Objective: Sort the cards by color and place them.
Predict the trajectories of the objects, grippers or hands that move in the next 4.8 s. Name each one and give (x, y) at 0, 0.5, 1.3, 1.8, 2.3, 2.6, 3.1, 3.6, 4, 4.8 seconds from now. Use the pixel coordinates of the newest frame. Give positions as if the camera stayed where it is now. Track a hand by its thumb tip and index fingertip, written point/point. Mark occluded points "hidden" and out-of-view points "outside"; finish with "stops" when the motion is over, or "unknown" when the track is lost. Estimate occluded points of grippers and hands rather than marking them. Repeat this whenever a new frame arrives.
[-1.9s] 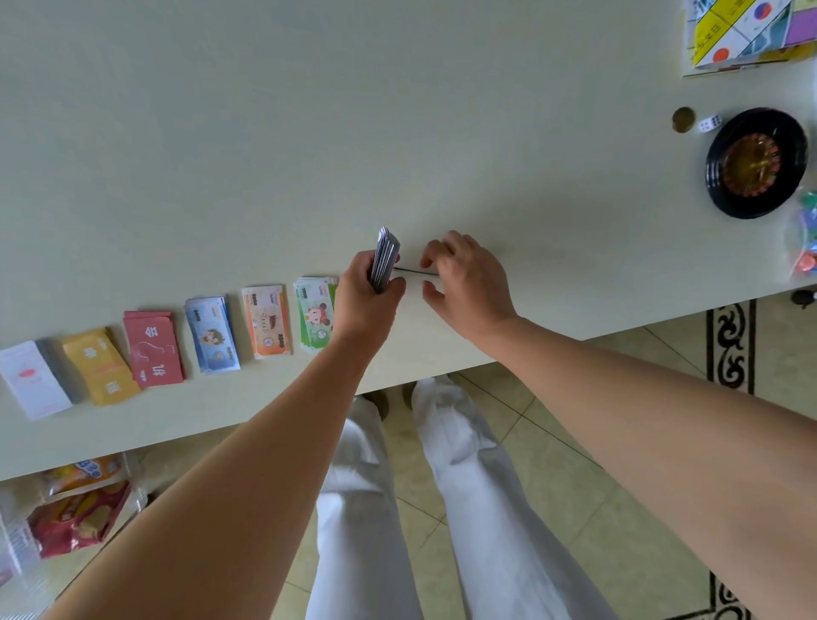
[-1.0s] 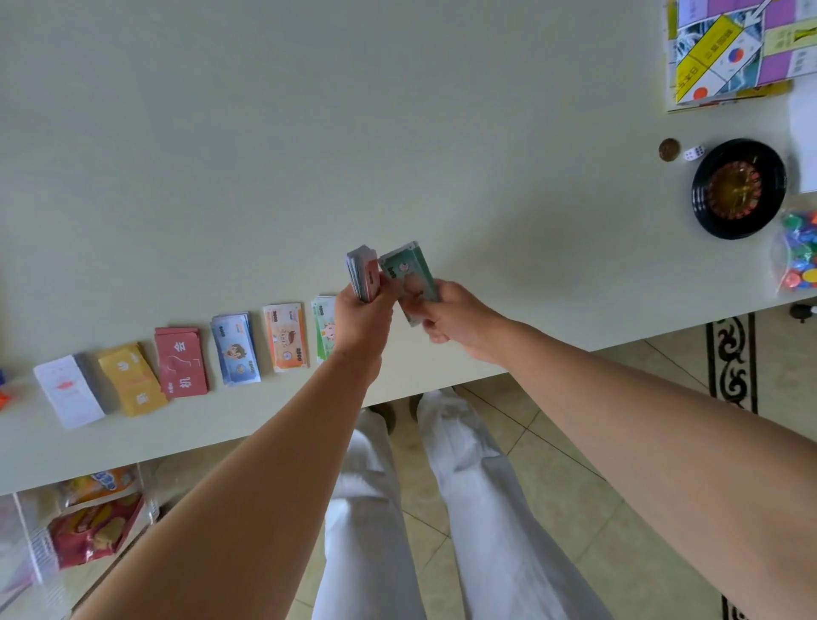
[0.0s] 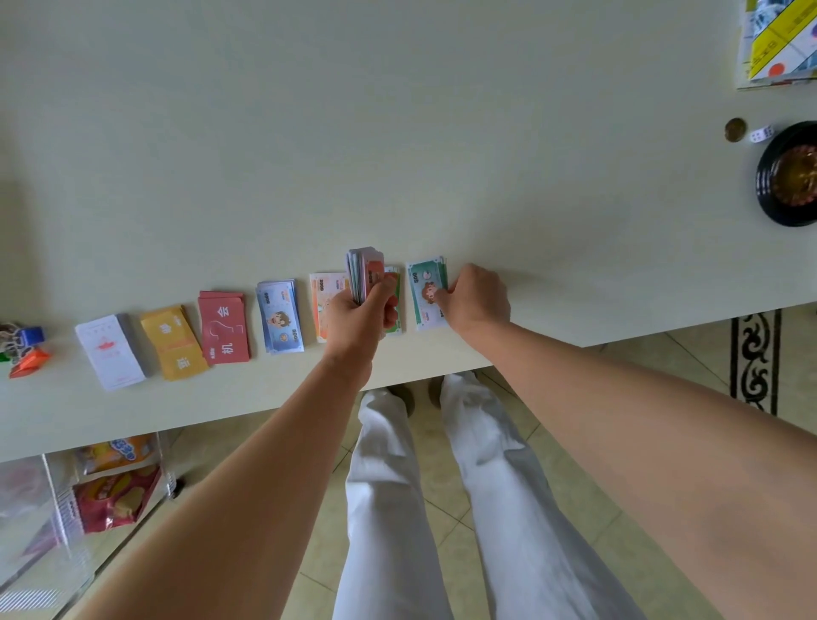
mixed-color deck of play money: (366, 274) (397, 283) (410, 258) (425, 253) (428, 254) (431, 255) (456, 239) (472, 249) (475, 242) (447, 247)
teal play money stack: (428, 294) (477, 291) stops
red play money stack: hidden (415, 292) (464, 270) (485, 268) (491, 271) (492, 273) (507, 258) (514, 275) (515, 260) (489, 277)
left hand: (391, 284)/(394, 292) (417, 282)/(432, 270) (446, 272)/(452, 259) (460, 263)/(464, 257) (470, 269)/(465, 258) (472, 271)/(464, 260) (478, 261)/(478, 244) (487, 272)/(491, 254) (489, 264)/(496, 253) (476, 268)/(467, 267)
right hand: (434, 286)/(451, 295) (416, 268)/(410, 273) (468, 260)/(458, 254) (480, 263)/(475, 260) (487, 266)/(479, 261) (488, 273)/(481, 267) (516, 263)/(522, 261) (531, 284)/(540, 265) (528, 273)/(527, 268) (499, 275)/(505, 276)

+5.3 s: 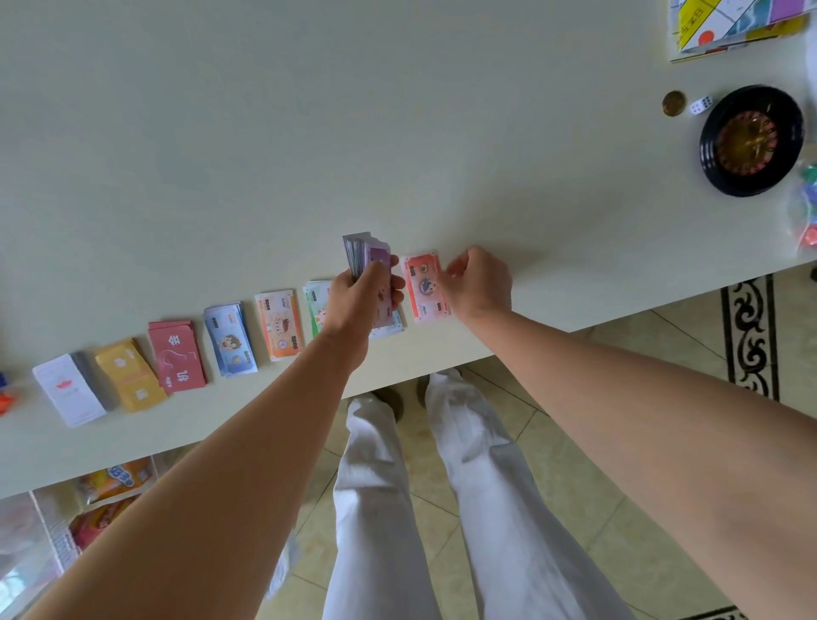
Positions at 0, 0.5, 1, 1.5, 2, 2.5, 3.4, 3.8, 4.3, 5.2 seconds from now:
mixed-color deck of play money: (369, 266) (407, 274) (422, 271) (410, 258) (399, 237) (413, 229) (452, 228) (444, 224) (457, 239) (456, 229)
red play money stack: (426, 286) hidden hidden hidden (436, 269) stops
purple play money stack: (379, 276) (444, 291) (472, 280) (469, 275) (464, 265) (481, 252) (507, 253) (496, 243) (505, 256) (499, 247)
left hand: (383, 277)/(399, 269) (439, 286)/(438, 277) (466, 289)/(466, 278) (452, 288)/(455, 273) (437, 279)/(438, 264) (450, 265)/(456, 251) (488, 260)/(486, 255) (465, 248)/(466, 231) (469, 257)/(472, 242) (482, 247)/(477, 257)
right hand: (446, 265)/(452, 270) (445, 263)/(439, 262) (470, 269)/(458, 264) (472, 260)/(460, 257) (459, 252)/(449, 253) (473, 240)/(462, 243) (496, 246)/(488, 239) (509, 246)/(511, 244) (521, 265)/(533, 245) (481, 254)/(481, 269)

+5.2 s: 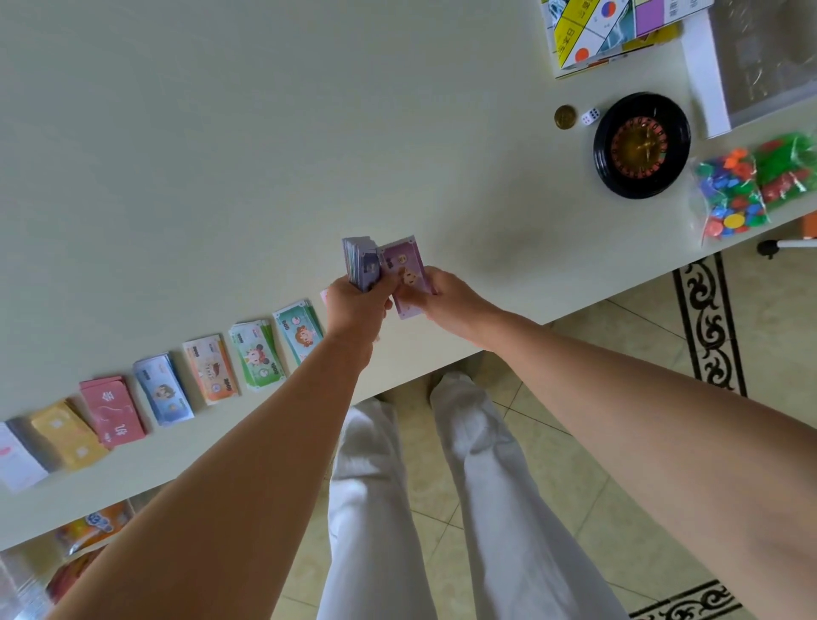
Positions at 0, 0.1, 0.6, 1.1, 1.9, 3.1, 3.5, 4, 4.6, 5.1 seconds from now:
mixed-color deck of play money: (363, 262) (357, 268) (322, 303) (355, 325) (371, 286) (391, 275) (394, 274) (400, 259) (414, 256) (420, 242)
purple play money stack: (406, 275) (402, 284) (390, 300) (383, 280) stops
indigo play money stack: (370, 267) (364, 273) (331, 304) (368, 333) (415, 299) (448, 288) (448, 288) (453, 275) (464, 269) (464, 249)
left hand: (392, 276)/(386, 287) (388, 281)/(382, 291) (344, 316)/(359, 312) (370, 323)/(372, 320) (400, 305)/(406, 293) (425, 299)/(412, 285) (427, 288)/(422, 283) (416, 276)/(429, 275) (440, 270)/(441, 265) (433, 264)/(434, 242)
right hand: (389, 284)/(397, 295) (399, 283)/(411, 288) (394, 295)/(412, 301) (359, 299)/(365, 305) (415, 273)/(401, 278) (449, 264)/(440, 267) (450, 263)/(436, 264) (456, 252)/(444, 256) (457, 252)/(447, 254) (475, 254)/(473, 251)

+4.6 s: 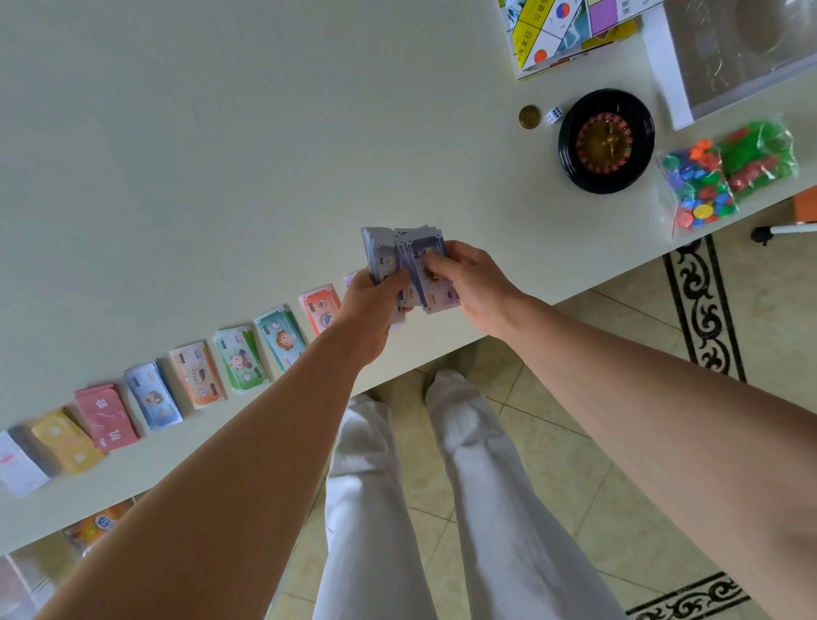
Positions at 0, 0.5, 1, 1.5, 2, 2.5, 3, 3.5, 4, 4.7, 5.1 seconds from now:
mixed-color deck of play money: (380, 260) (390, 245) (413, 251) (412, 250) (389, 243) (354, 264) (347, 289) (354, 281) (357, 271) (369, 259) (375, 261)
indigo play money stack: (429, 270) (429, 257) (444, 281) (431, 273) (427, 257) (415, 283) (417, 281) (408, 299) (400, 316) stops
gray play money stack: (386, 260) hidden hidden hidden (394, 244) (359, 266) (352, 298) (386, 291) (399, 283) (417, 275) (425, 278)
left hand: (407, 272)/(408, 267) (404, 265)/(404, 244) (421, 266)/(428, 261) (435, 261)/(430, 255) (419, 256)/(418, 262) (380, 276)/(380, 286) (349, 294)/(366, 288) (371, 292)/(375, 285) (379, 286)/(385, 280) (388, 277)/(393, 272) (394, 288)/(401, 277)
right hand: (424, 254)/(415, 255) (445, 254)/(443, 252) (473, 275)/(477, 266) (465, 264)/(467, 259) (424, 275)/(421, 267) (414, 280)/(426, 285) (412, 268)/(427, 277) (389, 266)/(381, 272) (403, 270)/(395, 270) (416, 267)/(415, 268) (424, 268)/(421, 270)

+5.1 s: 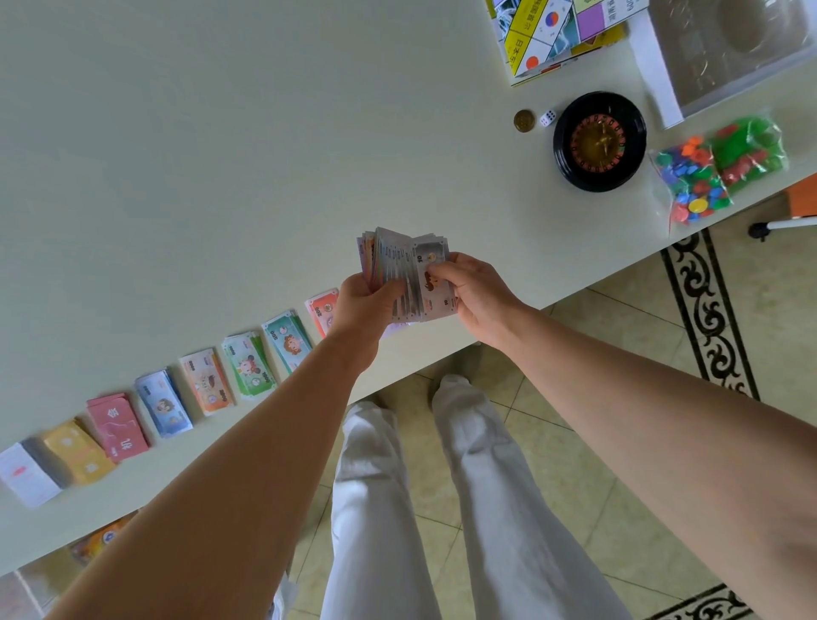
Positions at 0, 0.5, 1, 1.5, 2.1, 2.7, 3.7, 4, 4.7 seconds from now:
mixed-color deck of play money: (379, 262) (388, 261) (395, 261) (406, 258) (418, 242) (432, 249) (405, 222) (412, 232) (386, 257)
gray play money stack: (429, 277) (437, 277) (446, 277) (454, 275) (457, 251) (470, 273) (466, 244) (455, 245) (445, 270)
single light blue play banknote: hidden hidden hidden (418, 264) hidden hidden (415, 225) (419, 235) (392, 260)
left hand: (398, 288)/(405, 277) (412, 284)/(408, 274) (417, 277)/(415, 268) (432, 268)/(424, 261) (438, 262)/(438, 250) (443, 265)/(449, 259) (446, 222)/(437, 225) (441, 245)/(434, 259) (401, 275)/(415, 267)
right hand: (427, 268)/(424, 270) (432, 267)/(429, 273) (440, 269)/(437, 275) (450, 270)/(440, 272) (471, 251)/(474, 252) (491, 282)/(497, 269) (465, 261)/(464, 261) (444, 273)/(448, 274) (466, 263)/(466, 269)

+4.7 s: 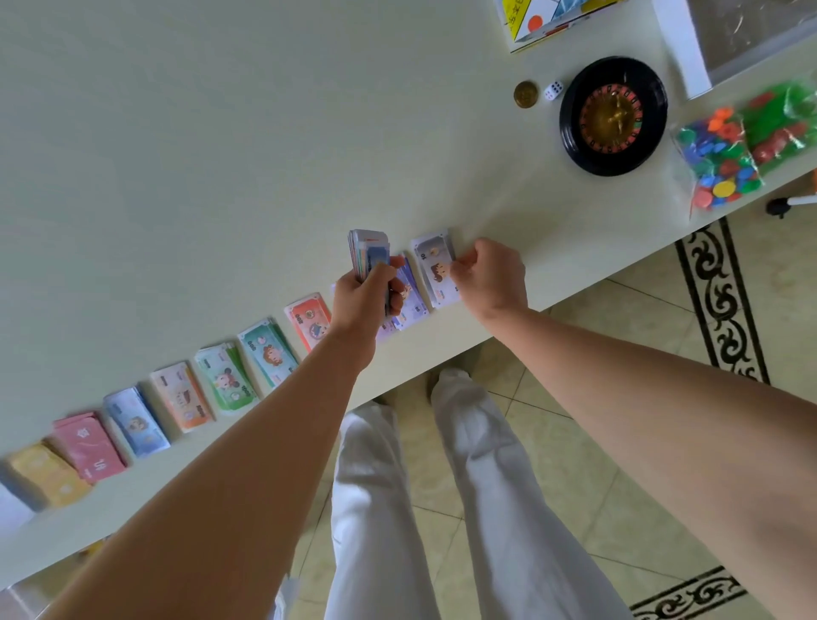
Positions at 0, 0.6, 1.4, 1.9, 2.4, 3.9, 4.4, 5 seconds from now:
mixed-color deck of play money: (370, 258) (353, 319) (158, 495) (81, 508) (43, 487) (129, 422) (166, 405) (197, 390)
single light blue play banknote: (377, 262) (358, 322) (162, 496) (88, 505) (122, 430) (135, 417) stops
single orange play banknote: hidden hidden hidden hidden (26, 503) (135, 404) stops
single green play banknote: hidden hidden hidden hidden hidden (147, 417) (228, 374) hidden
single teal play banknote: hidden hidden hidden hidden hidden hidden (172, 407) (239, 375)
left hand: (388, 279)/(403, 269) (380, 326)/(386, 335) (171, 497)/(187, 482) (87, 516)/(108, 493) (55, 494)/(75, 483) (157, 418)/(148, 418) (177, 411)/(182, 405) (211, 393)/(213, 380)
right hand: (461, 260)/(462, 267) (327, 295)/(348, 308) (105, 484)/(137, 455) (83, 494)/(96, 486) (132, 418)/(127, 421) (156, 406)/(174, 402) (231, 363)/(243, 367) (243, 368)/(256, 370)

